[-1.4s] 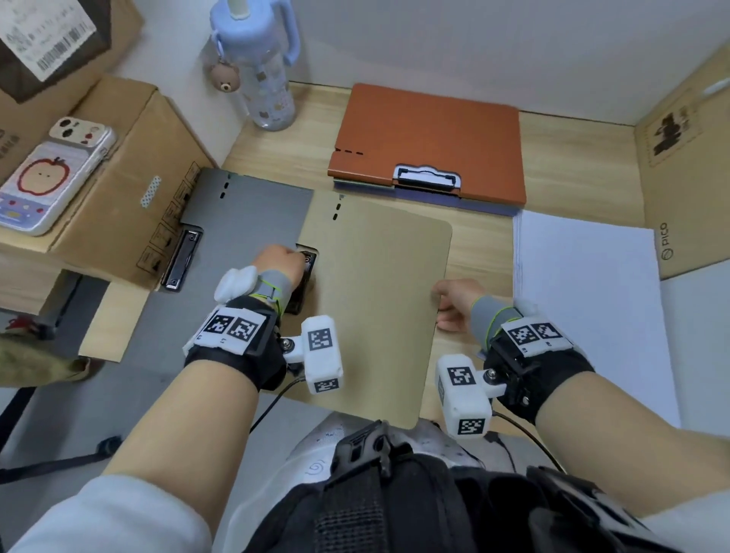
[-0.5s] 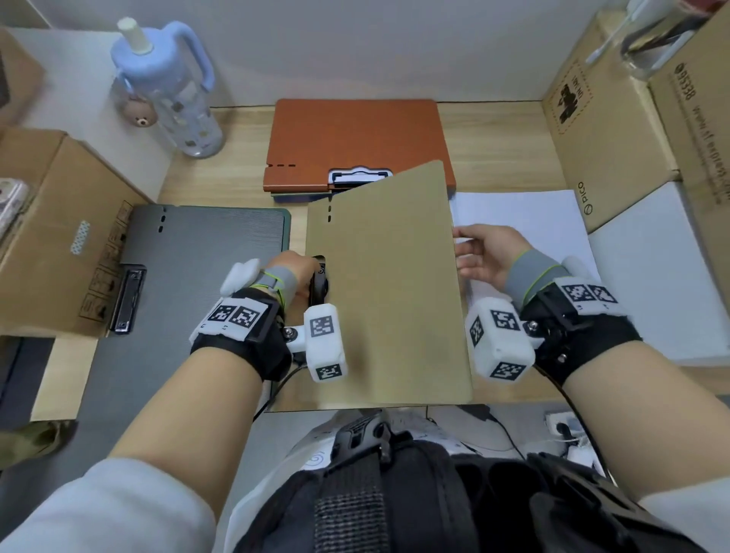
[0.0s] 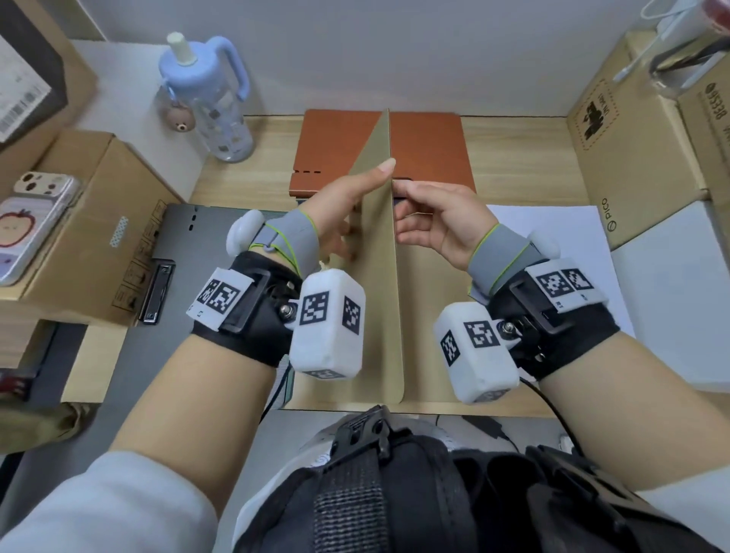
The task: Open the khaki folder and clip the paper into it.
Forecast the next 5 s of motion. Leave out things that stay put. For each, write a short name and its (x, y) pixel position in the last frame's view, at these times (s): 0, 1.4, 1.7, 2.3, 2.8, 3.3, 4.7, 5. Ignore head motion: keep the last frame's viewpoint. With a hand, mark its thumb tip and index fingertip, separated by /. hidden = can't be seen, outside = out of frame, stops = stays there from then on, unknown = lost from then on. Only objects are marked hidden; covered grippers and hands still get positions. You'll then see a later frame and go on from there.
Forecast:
khaki folder: (386, 291) (327, 283) stops
sheaf of white paper: (559, 257) (559, 257) (559, 257) (559, 257) (559, 257) (554, 279) (558, 264) (503, 230)
left hand: (396, 165)/(398, 184) (203, 270)/(174, 249) (208, 287)/(191, 260) (288, 224)/(287, 215) (432, 233)/(436, 237) (498, 264)/(496, 269) (481, 279)/(499, 250) (422, 249)/(436, 221)
right hand: (401, 185)/(384, 189) (357, 286)/(358, 262) (358, 289)/(357, 262) (375, 272)/(375, 254) (479, 261)/(490, 245) (582, 289)/(603, 279) (579, 274)/(610, 260) (553, 225)/(560, 219)

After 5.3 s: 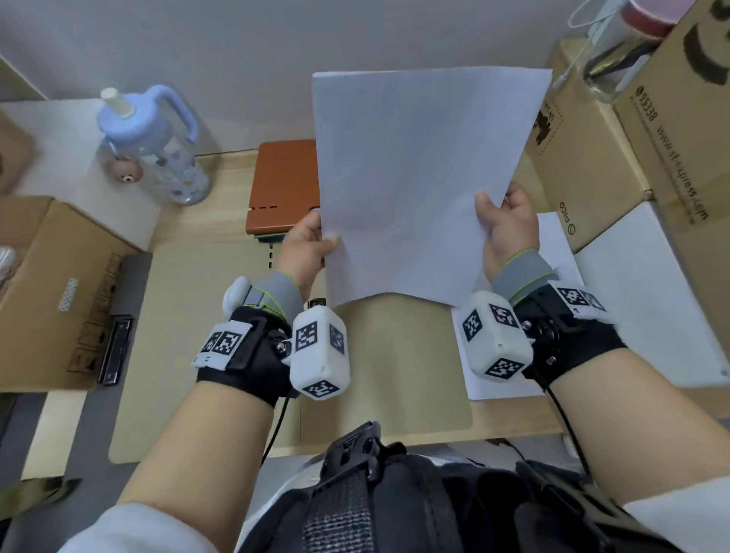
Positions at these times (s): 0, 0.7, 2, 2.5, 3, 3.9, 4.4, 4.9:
sheaf of white paper: (416, 192) (391, 217) (395, 299) (392, 319) (390, 326) (376, 327) (377, 328) (367, 324)
left hand: (335, 243)/(344, 211) (343, 243)/(331, 220) (314, 299)/(308, 306) (317, 318)/(304, 319) (321, 315)/(307, 319) (312, 315)/(310, 324) (324, 315)/(307, 309) (305, 307)/(300, 324)
right hand: (472, 197)/(482, 181) (429, 235)/(432, 215) (424, 291)/(433, 280) (421, 310)/(433, 303) (418, 313)/(433, 310) (408, 316)/(426, 314) (409, 316)/(430, 313) (389, 270)/(418, 240)

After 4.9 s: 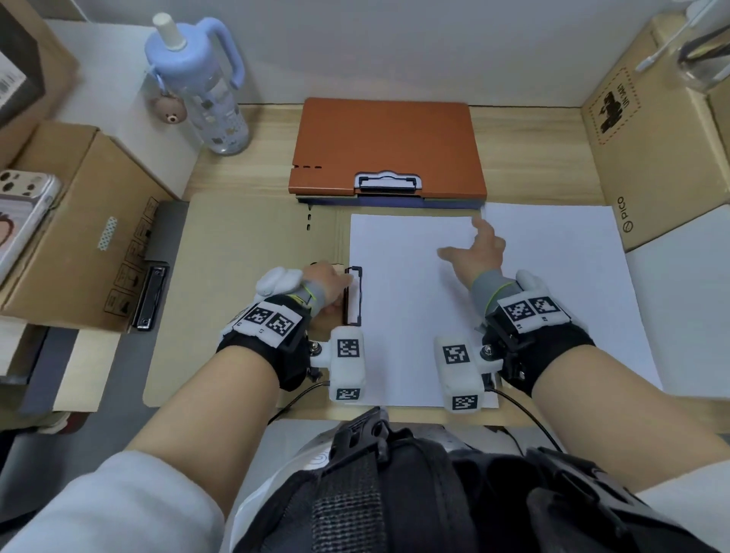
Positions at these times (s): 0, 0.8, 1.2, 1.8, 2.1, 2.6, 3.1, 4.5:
khaki folder: (325, 296) (321, 301) (305, 291) (302, 278) (359, 280) (419, 294) (418, 303) (385, 176)
left hand: (345, 275)/(340, 291) (213, 280)/(184, 265) (178, 246)/(158, 232) (248, 177)/(262, 173) (346, 185)/(356, 184) (368, 242)/(353, 233) (367, 255)/(354, 253) (299, 174)/(309, 182)
right hand: (438, 247)/(470, 220) (295, 279)/(304, 259) (285, 273)/(298, 255) (271, 159)/(283, 167) (353, 173)/(364, 156) (476, 219)/(455, 209) (482, 283)/(475, 260) (465, 226)/(489, 218)

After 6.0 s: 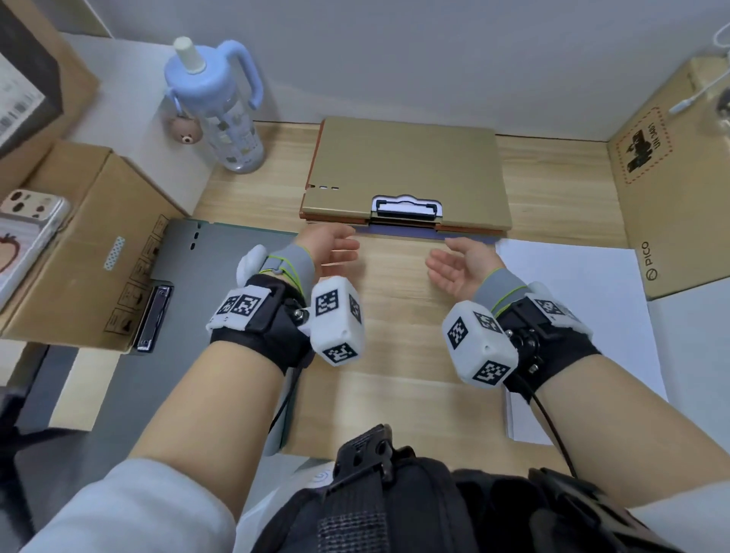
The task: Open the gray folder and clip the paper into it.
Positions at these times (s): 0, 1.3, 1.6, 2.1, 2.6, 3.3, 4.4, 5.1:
gray folder: (194, 319) (230, 334) (250, 332) (354, 358) (418, 354) (388, 348) (332, 322) (344, 328)
left hand: (345, 230)/(357, 233) (159, 337)/(143, 338) (165, 294)/(163, 327) (284, 323)/(282, 362) (348, 322)/(338, 344) (424, 220)/(407, 235) (189, 291)/(183, 256) (221, 298)/(193, 270)
right hand: (442, 245)/(438, 245) (302, 323)/(306, 324) (312, 322)/(316, 323) (413, 328)/(408, 328) (481, 325)/(475, 327) (405, 231)/(389, 251) (380, 312)/(383, 283) (389, 319)/(386, 290)

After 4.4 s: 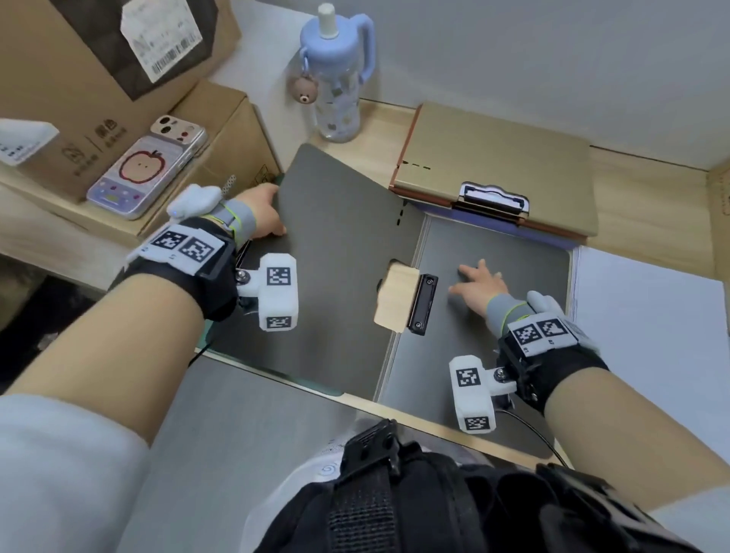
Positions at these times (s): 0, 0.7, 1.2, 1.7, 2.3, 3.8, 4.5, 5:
gray folder: (405, 291) (411, 300) (397, 303) stops
sheaf of white paper: (652, 342) (652, 342) (652, 342) (660, 358) (647, 356) (621, 224) (577, 235) (577, 230)
left hand: (287, 233)/(284, 202) (306, 248)/(285, 218) (472, 263)/(483, 265) (582, 312)/(600, 329) (589, 311)/(591, 323) (494, 234)/(513, 218) (482, 248)/(490, 223) (483, 250)/(487, 225)
right hand: (451, 291)/(455, 266) (459, 299)/(458, 274) (554, 302)/(549, 290) (678, 362)/(710, 357) (668, 383)/(704, 376) (656, 250)/(675, 240) (598, 276)/(617, 260) (606, 271)/(605, 258)

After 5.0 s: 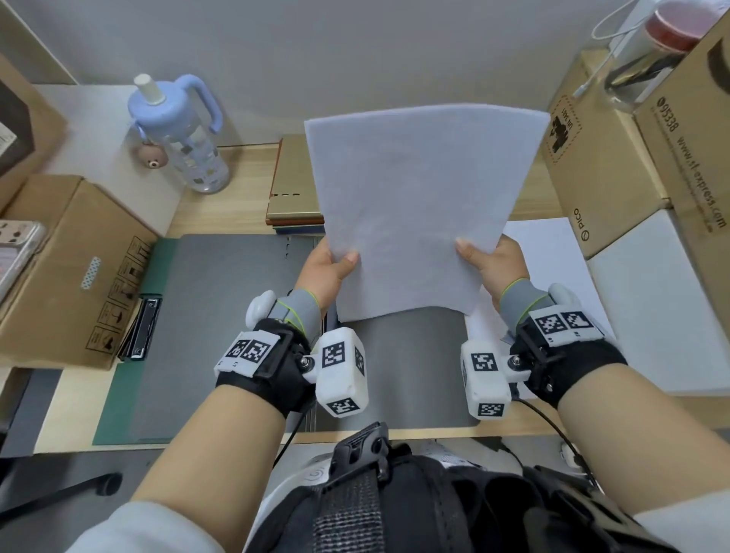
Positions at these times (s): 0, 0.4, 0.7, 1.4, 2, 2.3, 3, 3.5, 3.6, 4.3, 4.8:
gray folder: (302, 331) (302, 331) (302, 331) (302, 331) (302, 331) (302, 331) (302, 331) (302, 331) (302, 331) (289, 326) (269, 324)
sheaf of white paper: (416, 214) (411, 274) (407, 304) (402, 316) (391, 320) (391, 322) (390, 324) (371, 318) stops
left hand: (352, 255)/(352, 232) (337, 263)/(338, 276) (325, 309)/(318, 307) (332, 303)/(318, 319) (323, 312)/(318, 327) (334, 312)/(317, 319) (319, 302)/(313, 316) (191, 314)/(176, 310) (172, 329)/(153, 324) (137, 347)/(142, 351) (165, 297)/(144, 306)
right hand: (456, 241)/(456, 229) (453, 275)/(452, 264) (444, 306)/(447, 296) (440, 313)/(445, 307) (431, 315)/(436, 308) (428, 317)/(435, 310) (416, 263)/(436, 243) (321, 277)/(327, 262) (307, 286)/(311, 274) (272, 317)/(276, 301) (270, 278)/(270, 269)

